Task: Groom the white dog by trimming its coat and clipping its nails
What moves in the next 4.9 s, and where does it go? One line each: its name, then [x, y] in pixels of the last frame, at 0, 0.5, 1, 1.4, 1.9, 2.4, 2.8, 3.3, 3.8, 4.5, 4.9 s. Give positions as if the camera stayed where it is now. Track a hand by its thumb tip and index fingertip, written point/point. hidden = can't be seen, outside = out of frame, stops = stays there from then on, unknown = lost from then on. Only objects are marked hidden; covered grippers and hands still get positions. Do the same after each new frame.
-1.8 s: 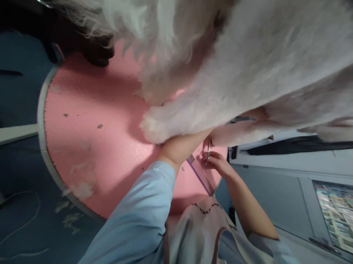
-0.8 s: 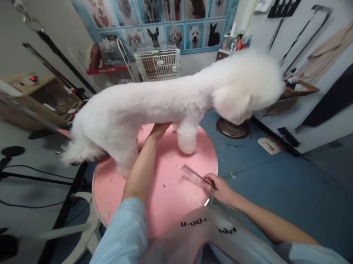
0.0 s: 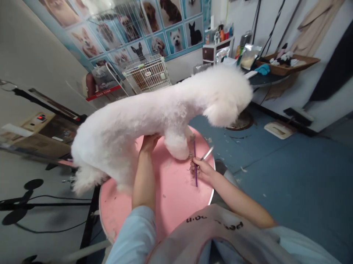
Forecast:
silver grooming scissors: [202, 159] [201, 161] [197, 164] [205, 175] [195, 168] [187, 157] [190, 155] [188, 155] [186, 156] [188, 158] [189, 163]
purple grooming comb: [194, 161] [190, 165] [189, 175] [191, 178] [192, 188] stops
right hand: [188, 160]/[191, 163] [189, 161]/[191, 164] [187, 167]/[190, 169] [188, 173]/[190, 178] [189, 186]/[191, 178] [187, 172]/[187, 167] [190, 169]/[188, 165] [185, 167]/[187, 163] [186, 164]/[186, 162] [186, 174]/[186, 169] [186, 178]/[187, 174]

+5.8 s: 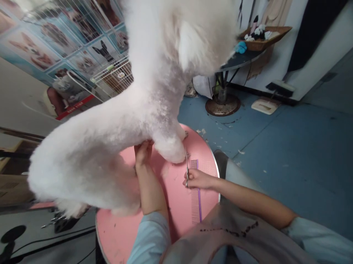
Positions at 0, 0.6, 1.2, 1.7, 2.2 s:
silver grooming scissors: [187, 168] [179, 172] [169, 179] [170, 177] [182, 174]
right hand: [185, 186]/[186, 178] [172, 185]/[176, 179] [160, 188]/[166, 182] [161, 184]/[166, 179] [176, 188]/[178, 181]

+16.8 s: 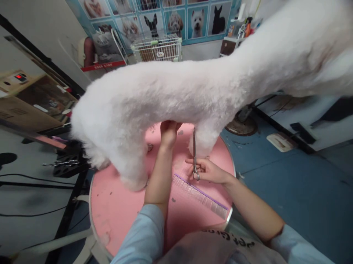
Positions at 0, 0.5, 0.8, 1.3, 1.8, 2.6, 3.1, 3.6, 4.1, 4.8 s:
silver grooming scissors: [195, 156] [195, 158] [193, 159] [195, 172] [206, 162] [200, 168] [197, 170] [194, 172] [187, 167] [186, 166]
right hand: [193, 179]/[184, 161] [194, 178]/[185, 162] [192, 178]/[185, 164] [198, 189]/[188, 179] [219, 178]/[200, 174] [206, 185]/[194, 177] [200, 187]/[193, 180] [192, 186]/[191, 180] [182, 184]/[182, 176] [179, 176]/[181, 173]

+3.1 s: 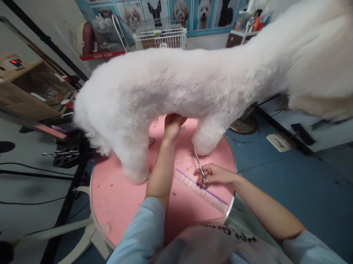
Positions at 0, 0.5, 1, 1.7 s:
silver grooming scissors: [200, 166] [196, 167] [190, 162] [188, 161]
right hand: [202, 182]/[195, 176] [194, 181]/[192, 175] [184, 179]/[184, 171] [182, 171]/[183, 168]

